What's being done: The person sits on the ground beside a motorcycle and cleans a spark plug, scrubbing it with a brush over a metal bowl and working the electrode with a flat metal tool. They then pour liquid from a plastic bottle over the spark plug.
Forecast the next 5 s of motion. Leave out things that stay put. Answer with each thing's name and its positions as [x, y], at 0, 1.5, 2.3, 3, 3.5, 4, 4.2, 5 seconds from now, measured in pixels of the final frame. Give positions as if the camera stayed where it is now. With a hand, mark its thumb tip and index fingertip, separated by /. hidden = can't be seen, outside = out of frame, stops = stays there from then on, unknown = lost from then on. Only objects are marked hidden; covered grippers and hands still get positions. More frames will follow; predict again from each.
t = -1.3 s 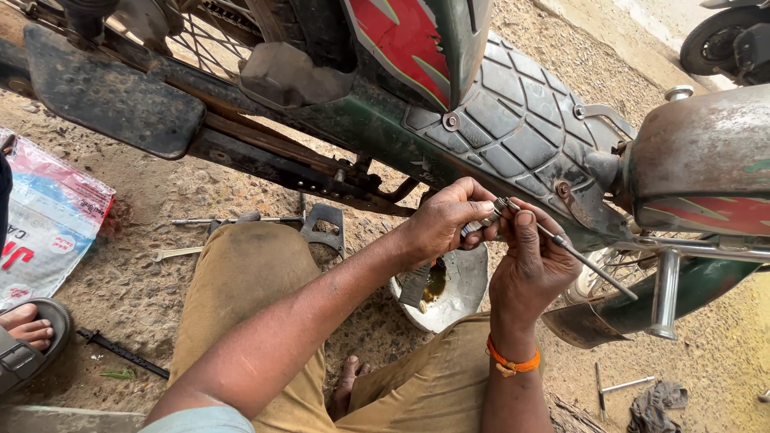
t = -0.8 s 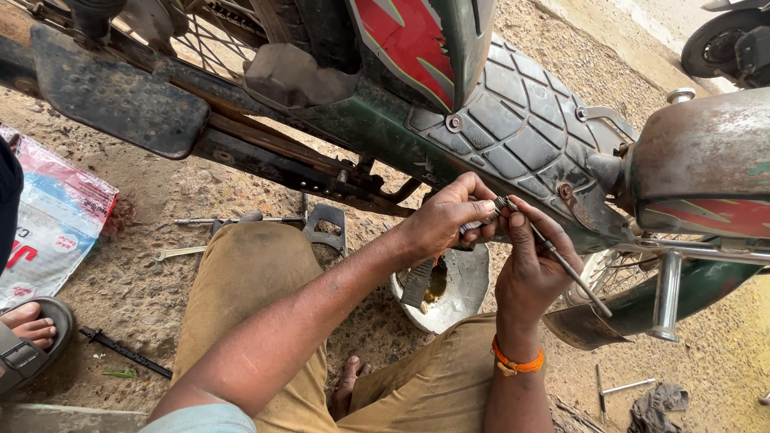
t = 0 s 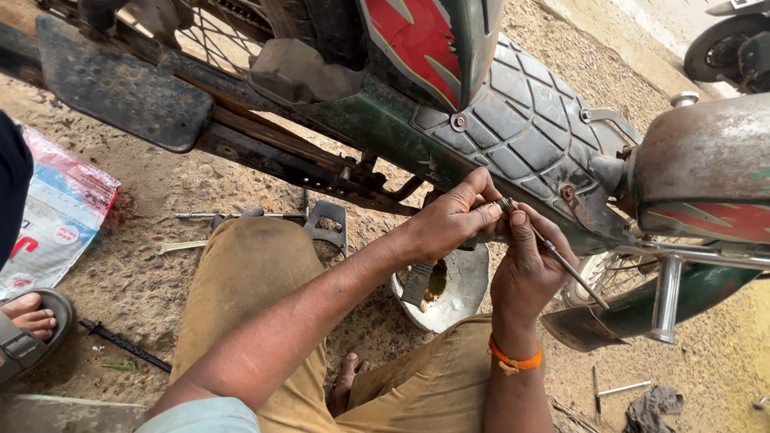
spark plug: [499, 208] [497, 226] [494, 228] [492, 210] [493, 219] [493, 220] [492, 218] [496, 266]
long flat metal tool: [561, 259] [565, 244] [553, 276] [588, 262] [574, 258] [575, 245] [640, 273] hidden
left hand: [498, 208]/[494, 205] [506, 220]/[498, 213] [501, 214]/[497, 214] [495, 215]/[490, 204] [495, 207]/[503, 199] [494, 214]/[497, 207] [495, 211]/[502, 198] [494, 273]/[499, 264]
right hand: [522, 216]/[525, 205] [531, 218]/[531, 206] [518, 213]/[527, 206] [553, 212]/[554, 203] [536, 218]/[538, 206] [527, 211]/[528, 204] [608, 225]/[611, 220] [507, 381]/[504, 385]

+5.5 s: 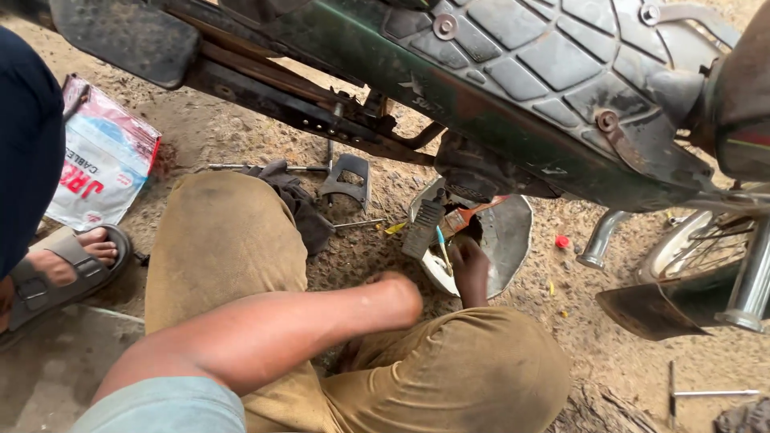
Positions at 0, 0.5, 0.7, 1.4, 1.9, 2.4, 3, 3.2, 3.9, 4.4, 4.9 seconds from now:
blue and white toothbrush: [443, 249] [459, 252] [468, 261] [494, 293] [568, 320] [540, 296] [524, 296] [523, 302] [521, 287] [500, 304] [514, 298]
left hand: [430, 321]/[432, 311] [391, 315]/[394, 310] [407, 324]/[410, 319] [474, 301]/[462, 294] [518, 282]/[524, 280] [517, 267]/[527, 275] [520, 265]/[523, 264] [526, 263]/[525, 271] [524, 258]/[520, 270] [528, 252]/[519, 273] [526, 248]/[534, 263]
right hand: [453, 247]/[459, 243] [445, 265]/[442, 262] [460, 280]/[463, 271] [502, 313]/[501, 298] [584, 365]/[587, 340] [539, 326]/[550, 312] [511, 325]/[523, 308] [510, 330]/[527, 310] [507, 320]/[517, 302] [501, 311]/[505, 300] [487, 304]/[476, 314]

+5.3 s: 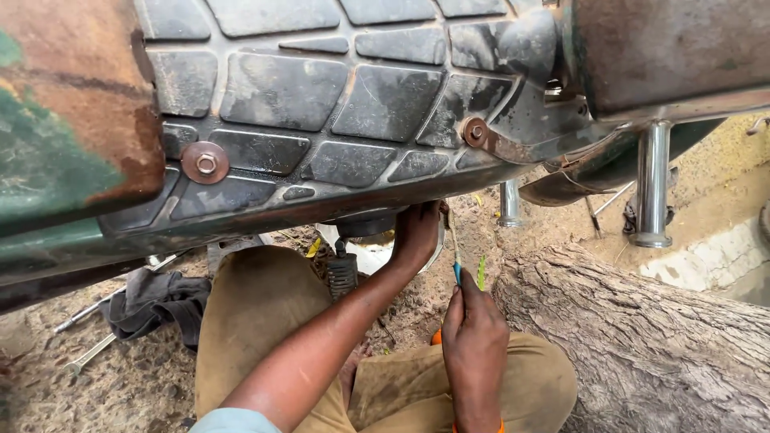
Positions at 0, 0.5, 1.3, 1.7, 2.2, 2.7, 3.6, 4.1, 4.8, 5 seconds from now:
blue and white toothbrush: [456, 255] [448, 253] [451, 249] [446, 260] [462, 261] [451, 264] [461, 244] [466, 255] [473, 271] [458, 258]
left hand: [439, 196]/[439, 212] [434, 199]/[438, 214] [445, 201]/[445, 219] [448, 198]/[446, 228] [441, 187]/[451, 212] [448, 200]/[449, 220] [454, 205]/[445, 226] [453, 193]/[459, 214] [449, 194]/[448, 220] [448, 193]/[443, 238]
right hand: [462, 295]/[467, 273] [455, 288]/[459, 269] [448, 297]/[457, 271] [443, 305]/[451, 279] [459, 304]/[465, 278] [450, 302]/[457, 278] [453, 299]/[461, 271] [399, 256]/[401, 260] [474, 308]/[480, 288] [457, 309]/[464, 283]

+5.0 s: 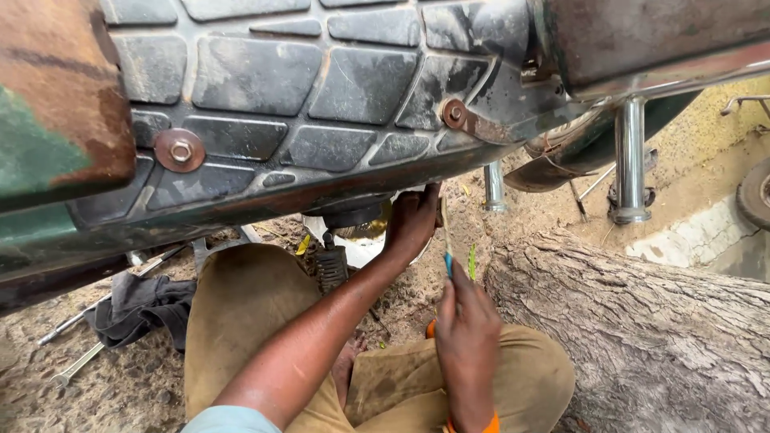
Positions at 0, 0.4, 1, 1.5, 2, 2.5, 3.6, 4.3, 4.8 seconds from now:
blue and white toothbrush: [448, 245] [435, 263] [442, 241] [445, 255] [438, 270] [442, 262] [444, 258] [442, 253] [466, 265]
right hand: [451, 296]/[455, 270] [433, 305]/[442, 275] [438, 295]/[445, 269] [438, 307]/[450, 279] [432, 314]/[444, 285] [437, 311]/[447, 288] [439, 307]/[446, 281] [433, 304]/[446, 275] [462, 315]/[471, 288]

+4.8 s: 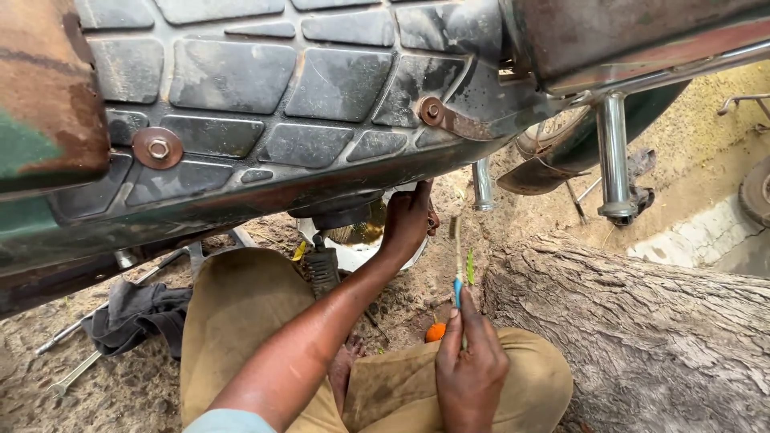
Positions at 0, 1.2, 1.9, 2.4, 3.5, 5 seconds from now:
spark plug: [432, 221] hidden [432, 223] hidden [421, 215] [459, 226]
blue and white toothbrush: [458, 269] [433, 262] [426, 282] hidden hidden [374, 221]
left hand: [427, 179]/[434, 223] [424, 184]/[427, 228] [428, 182]/[430, 228] [420, 188]/[421, 216] [447, 214]/[417, 225] [472, 238]/[476, 219]
right hand: [456, 320]/[464, 292] [429, 314]/[435, 287] [447, 303]/[456, 283] [685, 431]/[706, 427] [430, 322]/[426, 314] [609, 271]/[605, 245]

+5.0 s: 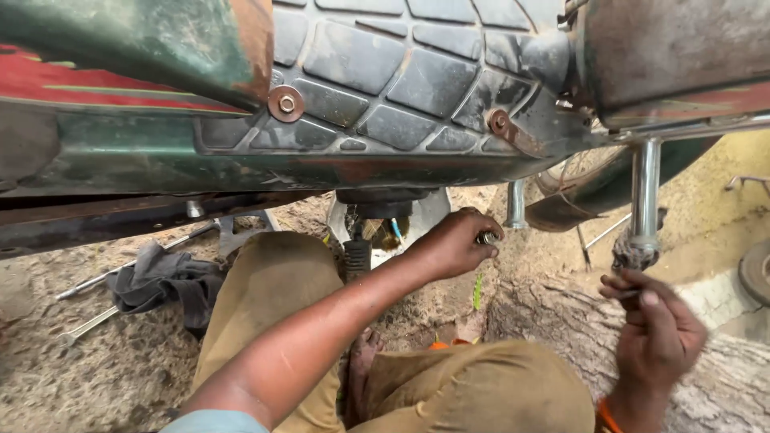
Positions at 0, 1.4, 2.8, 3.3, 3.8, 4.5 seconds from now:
spark plug: [486, 238] [500, 233] [495, 230] [502, 229] [501, 235] [492, 231]
right hand: [630, 299]/[629, 273] [536, 245]/[537, 233] [532, 236]/[536, 232] [533, 235]/[536, 227] [539, 239]/[541, 228] [534, 245]/[534, 234]

